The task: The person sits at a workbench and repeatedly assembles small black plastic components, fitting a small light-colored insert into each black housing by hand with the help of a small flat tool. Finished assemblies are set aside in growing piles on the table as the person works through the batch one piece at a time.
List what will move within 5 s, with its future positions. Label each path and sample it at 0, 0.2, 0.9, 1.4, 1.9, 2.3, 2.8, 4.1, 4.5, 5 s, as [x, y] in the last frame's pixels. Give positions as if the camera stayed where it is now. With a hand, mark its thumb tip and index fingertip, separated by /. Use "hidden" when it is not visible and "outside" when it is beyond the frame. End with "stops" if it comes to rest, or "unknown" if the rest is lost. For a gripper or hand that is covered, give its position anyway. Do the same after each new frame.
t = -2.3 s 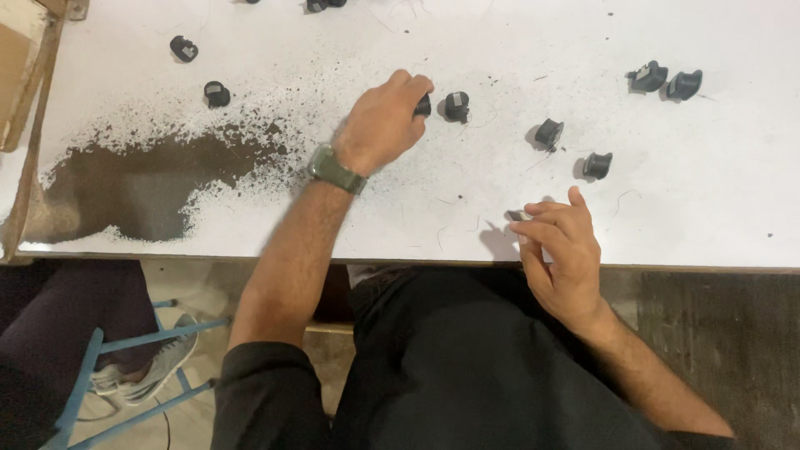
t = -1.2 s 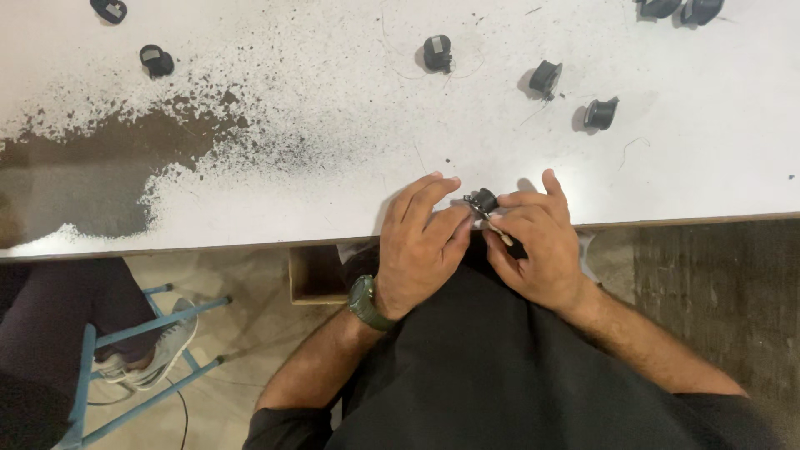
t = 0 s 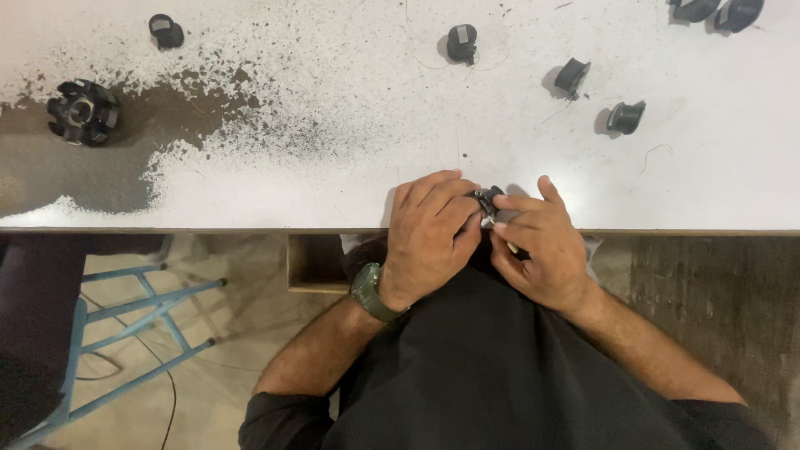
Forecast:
small blade with cream handle: [499, 229] [508, 232] [511, 176] [502, 182] [502, 185] [503, 187] [506, 231] [559, 150] [518, 169] [536, 166]
black plastic coil bobbin: [489, 200] [491, 201] [491, 199] [486, 207] [490, 208] [489, 210] [492, 210] [671, 36] stops
black plastic coil bobbin: [461, 44] [461, 44] [461, 44] [461, 44] [461, 44] [461, 44] [461, 44] [479, 155] [498, 195] [499, 195]
left hand: [477, 216]/[477, 204] [476, 216]/[479, 207] [465, 211]/[465, 200] [458, 208]/[458, 203] [477, 223]/[476, 214] [454, 212]/[455, 202] [472, 230]/[463, 226] [495, 145]/[500, 127] [467, 201]/[483, 164] [477, 213]/[480, 200]
right hand: [493, 234]/[500, 230] [500, 223]/[505, 222] [492, 219]/[503, 189] [482, 225]/[495, 195] [481, 229]/[493, 197] [480, 228]/[496, 198] [503, 236]/[510, 225] [535, 199]/[543, 165] [496, 216]/[509, 186] [504, 215]/[521, 191]

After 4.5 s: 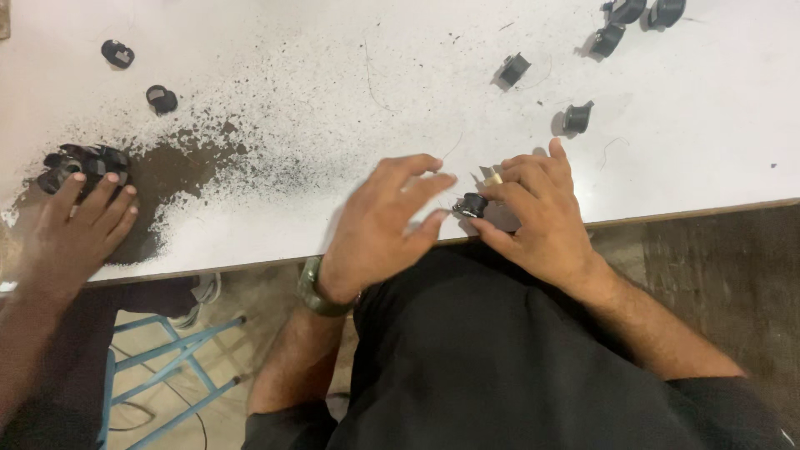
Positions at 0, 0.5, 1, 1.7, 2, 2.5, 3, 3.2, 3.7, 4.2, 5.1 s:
small blade with cream handle: [491, 177] [507, 173] [500, 231] [493, 234] [485, 235] [477, 222] [487, 176] [490, 182] [492, 184] [493, 187] [493, 232]
left hand: [443, 214]/[451, 178] [457, 224]/[457, 212] [462, 225]/[460, 217] [460, 218]/[454, 212] [457, 223]/[453, 212] [453, 224]/[454, 214] [461, 195]/[451, 193] [451, 195]/[450, 194] [442, 221]/[443, 214] [449, 211]/[445, 203] [463, 224]/[454, 221]
right hand: [479, 225]/[484, 195] [485, 223]/[496, 198] [494, 228]/[493, 221] [487, 233]/[488, 225] [484, 240]/[486, 234] [482, 226]/[474, 221] [474, 219]/[477, 191] [476, 223]/[481, 196] [476, 222]/[485, 199] [477, 226]/[485, 204] [486, 235]/[487, 230]

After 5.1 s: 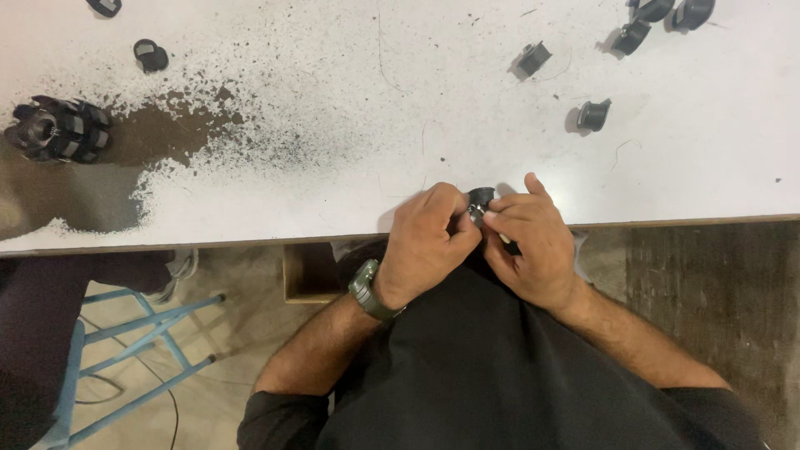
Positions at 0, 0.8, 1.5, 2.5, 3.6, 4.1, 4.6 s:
small blade with cream handle: [495, 226] [587, 18] [351, 274] [557, 45] [522, 107] [535, 149] hidden
round black stator stack: [59, 130] [59, 130] [59, 130] [362, 26] [358, 122] [353, 173] [353, 173]
left hand: [465, 216]/[457, 212] [302, 231]/[297, 229] [258, 275]/[243, 287] outside [347, 143]/[322, 104] [335, 175]/[315, 153] [310, 190]/[301, 181]
right hand: [487, 228]/[490, 224] [595, 21]/[593, 13] [352, 283]/[351, 270] [560, 54]/[555, 58] [517, 119]/[527, 111] [530, 147]/[540, 143] [514, 99]/[522, 96]

